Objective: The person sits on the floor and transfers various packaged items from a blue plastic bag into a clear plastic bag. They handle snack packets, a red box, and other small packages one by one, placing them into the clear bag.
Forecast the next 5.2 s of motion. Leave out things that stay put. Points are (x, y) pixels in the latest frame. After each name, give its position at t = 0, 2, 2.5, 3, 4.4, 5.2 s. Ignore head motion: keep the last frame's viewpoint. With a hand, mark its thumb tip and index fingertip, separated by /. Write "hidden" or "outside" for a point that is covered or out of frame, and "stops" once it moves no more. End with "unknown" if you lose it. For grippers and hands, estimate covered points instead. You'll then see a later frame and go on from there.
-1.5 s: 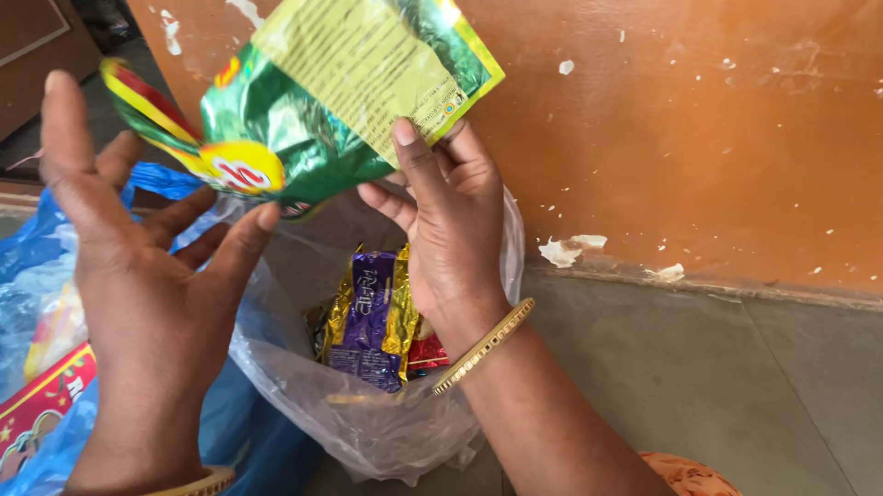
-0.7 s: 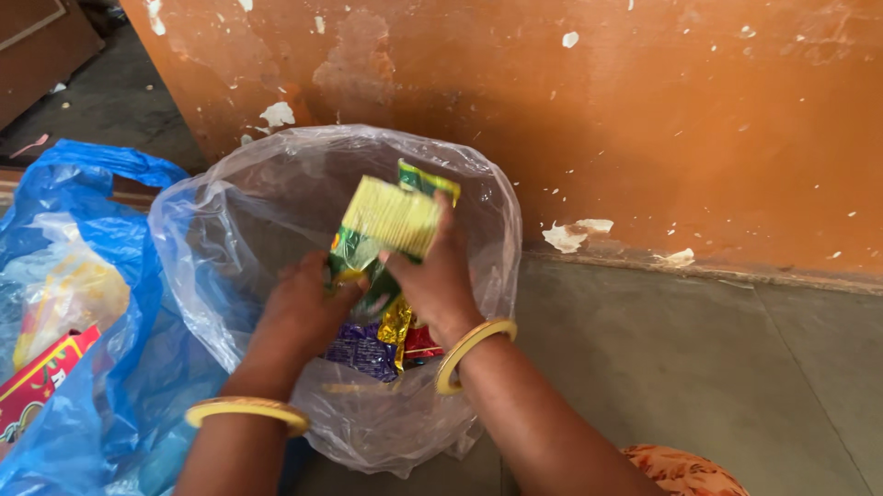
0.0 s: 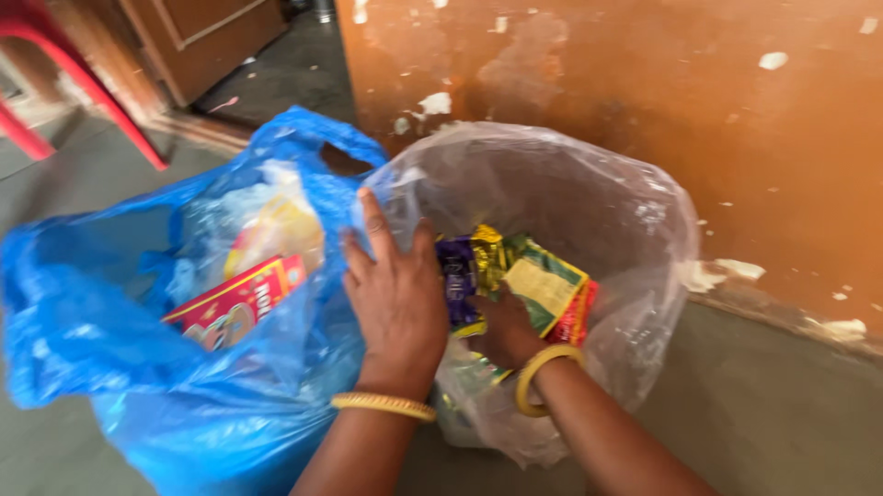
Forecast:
red Roll Caps box: (235, 311) (235, 311) (235, 311) (235, 311) (191, 300) (202, 300)

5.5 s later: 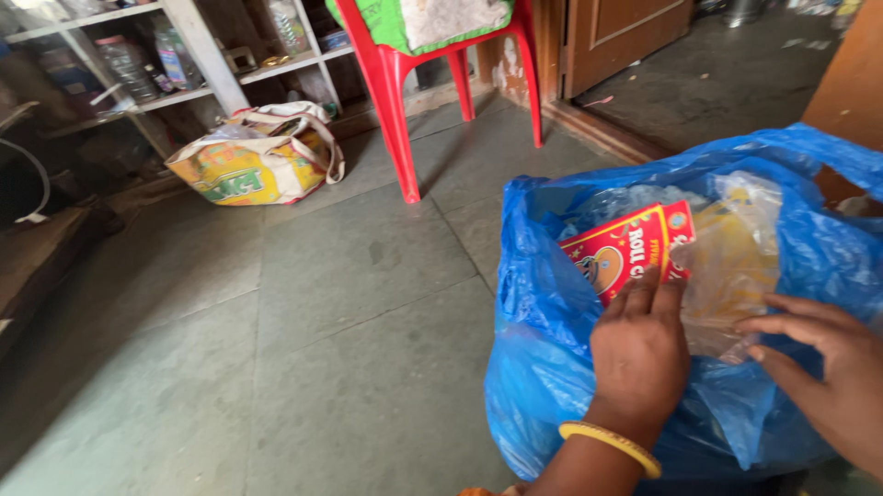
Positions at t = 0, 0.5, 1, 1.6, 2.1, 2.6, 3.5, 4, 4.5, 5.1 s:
red Roll Caps box: (624, 254) (703, 229) (784, 232) (837, 247) (798, 230) (803, 229) (740, 233) stops
left hand: (672, 314)/(678, 274) (694, 287)/(716, 251) (707, 287)/(732, 265) (715, 312)/(759, 283) (606, 293)/(627, 248) (624, 285)/(644, 254) (658, 283)/(675, 249) (660, 284)/(678, 252) stops
right hand: (753, 348)/(748, 323) (758, 319)/(756, 285) (745, 265)/(716, 254) (747, 261)/(735, 245) (812, 261)/(799, 238) outside (833, 295)/(831, 263) (827, 300)/(829, 270) stops

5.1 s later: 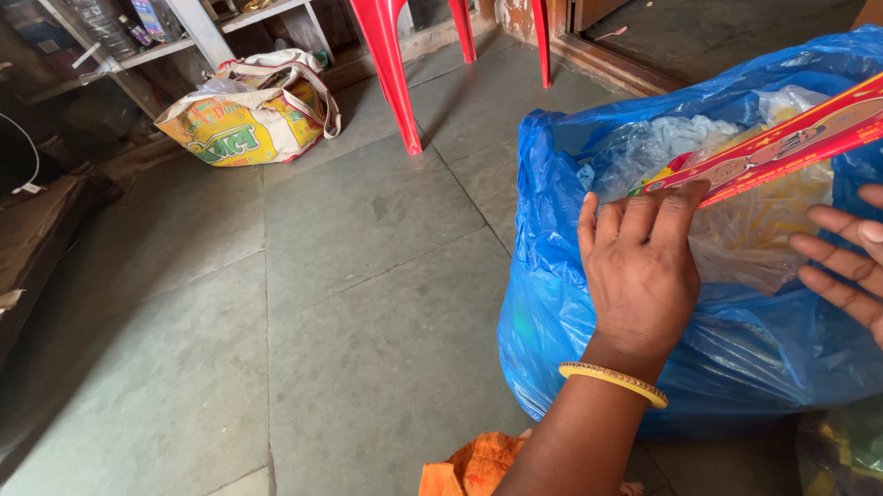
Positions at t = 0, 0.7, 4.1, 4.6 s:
red Roll Caps box: (780, 146) (783, 145) (752, 153) (757, 99)
left hand: (675, 224)/(697, 186) (673, 227)/(699, 186) (677, 222)/(702, 189) (668, 189)/(679, 164)
right hand: (857, 233)/(860, 201) (860, 234)/(860, 199) (841, 236)/(812, 218) unknown

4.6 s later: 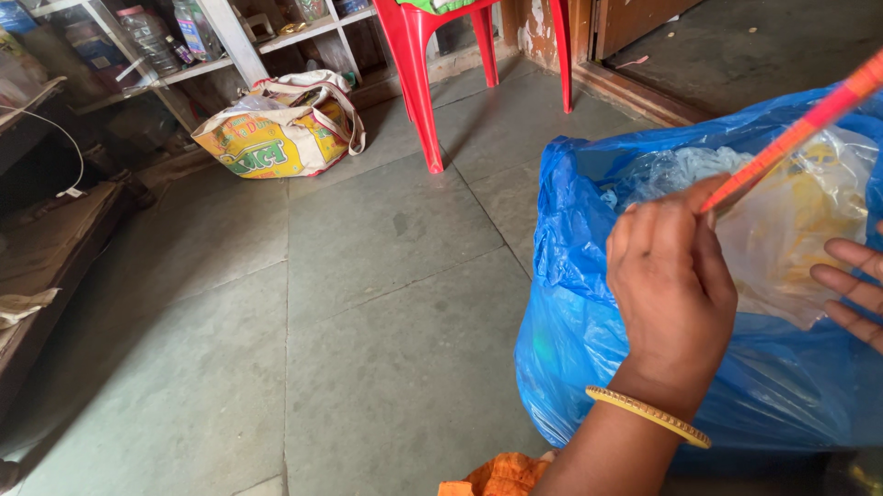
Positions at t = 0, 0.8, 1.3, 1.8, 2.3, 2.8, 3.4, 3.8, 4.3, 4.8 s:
red Roll Caps box: (797, 134) (722, 144) (760, 184) (774, 187) (784, 186) (809, 159) outside outside outside outside
left hand: (704, 217)/(717, 193) (659, 205)/(658, 190) (678, 224)/(679, 210) (700, 227)/(692, 210) (697, 230)/(672, 201) (687, 226)/(684, 191) (865, 210)/(846, 167) outside outside outside

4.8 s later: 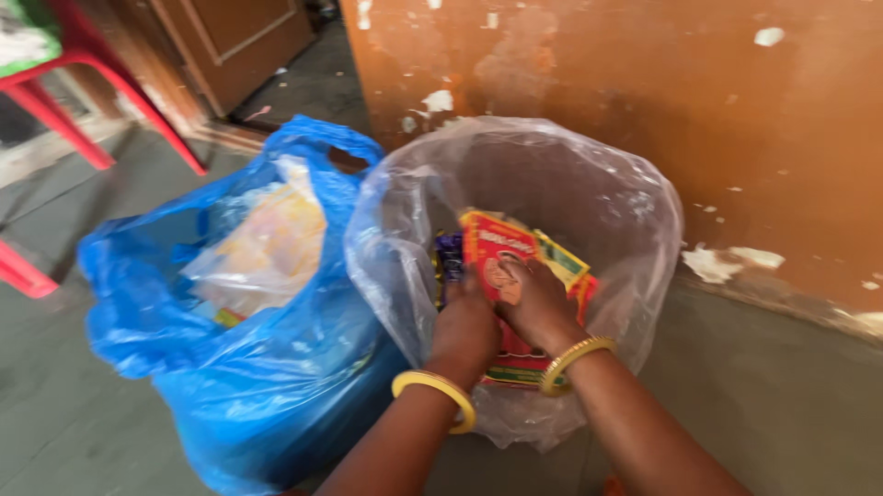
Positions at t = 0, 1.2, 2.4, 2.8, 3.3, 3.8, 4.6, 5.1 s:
red Roll Caps box: (508, 282) (519, 298) stops
clear wrapper with yellow print: (262, 248) (262, 248) (262, 248) (262, 248) (262, 248) (262, 248) (252, 223) (163, 189)
large clear plastic bag: (513, 276) (549, 303) (443, 256) (485, 268) (521, 225) (515, 244) stops
left hand: (490, 318)/(466, 269) (444, 340)/(447, 341) (394, 236)/(377, 228) (383, 247)/(367, 200) (383, 201)/(369, 147) (341, 194)/(345, 178) (214, 205)/(210, 201) (82, 190)/(113, 157)
right hand: (493, 303)/(504, 263) (490, 361)/(481, 328) (448, 216)/(427, 189) (508, 200)/(510, 193) (567, 124)/(561, 110) (492, 129)/(482, 118) (300, 266)/(279, 231) (288, 293)/(298, 171)

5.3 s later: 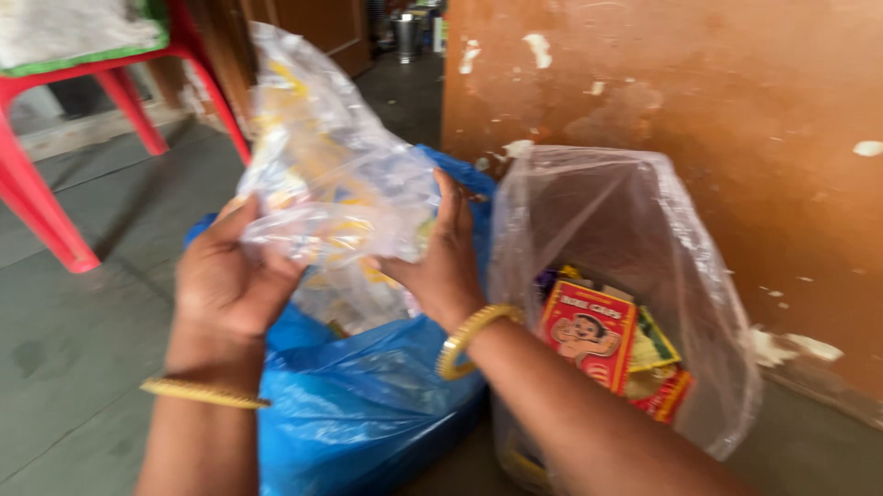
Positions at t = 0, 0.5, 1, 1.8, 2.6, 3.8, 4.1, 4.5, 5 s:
clear wrapper with yellow print: (331, 172) (316, 162) (365, 179) (582, 191) (628, 299) (579, 347) (579, 354) (587, 361) (591, 416)
large clear plastic bag: (621, 310) (621, 310) (621, 310) (621, 310) (621, 310) (621, 310) (618, 357) (638, 375) (633, 379)
left hand: (254, 200)/(279, 172) (279, 208)/(303, 185) (336, 200)/(342, 173) (602, 242)/(599, 219) (560, 295)/(560, 291) (524, 467)/(562, 377) (521, 408)/(525, 406) (527, 370)/(540, 370) (511, 347)/(516, 325)
right hand: (375, 266)/(445, 175) (401, 230)/(387, 210) (417, 190)/(402, 170) (632, 295)/(624, 285) (635, 299)/(664, 276) (572, 378)/(565, 345) (564, 413)/(553, 378) (555, 401)/(554, 382) (532, 302)/(528, 286)

